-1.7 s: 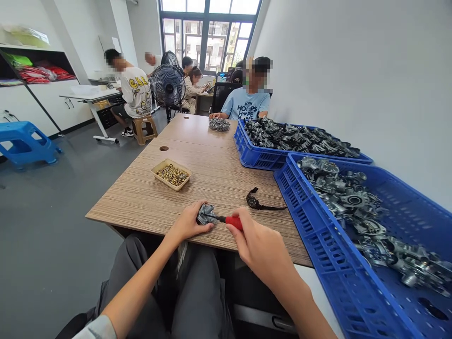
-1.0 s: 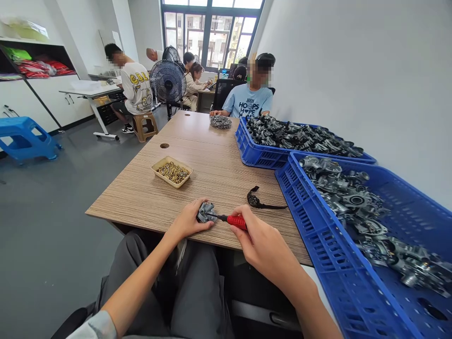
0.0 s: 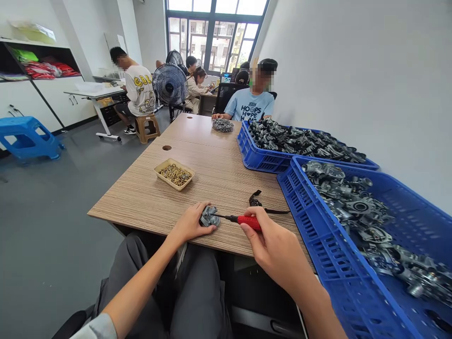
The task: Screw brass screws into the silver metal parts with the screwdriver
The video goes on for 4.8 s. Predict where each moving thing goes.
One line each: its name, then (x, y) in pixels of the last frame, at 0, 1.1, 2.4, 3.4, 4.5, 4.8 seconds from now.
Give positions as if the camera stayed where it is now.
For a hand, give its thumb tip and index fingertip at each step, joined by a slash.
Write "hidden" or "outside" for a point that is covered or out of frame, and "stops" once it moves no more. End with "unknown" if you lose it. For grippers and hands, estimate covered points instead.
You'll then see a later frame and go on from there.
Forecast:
right hand: (245, 222)/(243, 220) (238, 222)/(238, 219) (236, 223)/(240, 225) (241, 224)/(237, 221) (237, 225)/(237, 225) (236, 225)/(237, 222)

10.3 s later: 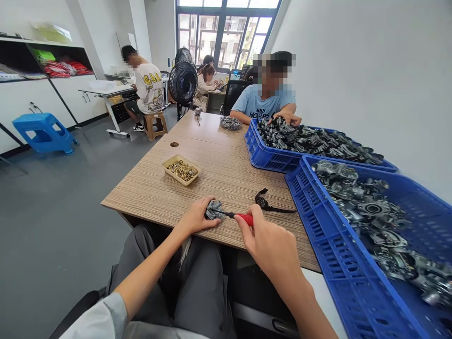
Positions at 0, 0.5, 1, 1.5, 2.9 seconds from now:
red-handled screwdriver: (235, 217) (235, 218) (261, 205) (250, 204) (247, 206)
left hand: (220, 221)/(218, 200) (219, 221)/(217, 200) (218, 219)/(215, 194) (181, 170)/(184, 169) (194, 180)/(194, 179)
right hand: (241, 218)/(249, 221) (239, 222)/(242, 220) (263, 203)/(270, 208) (259, 201)/(255, 207) (257, 203)/(253, 209)

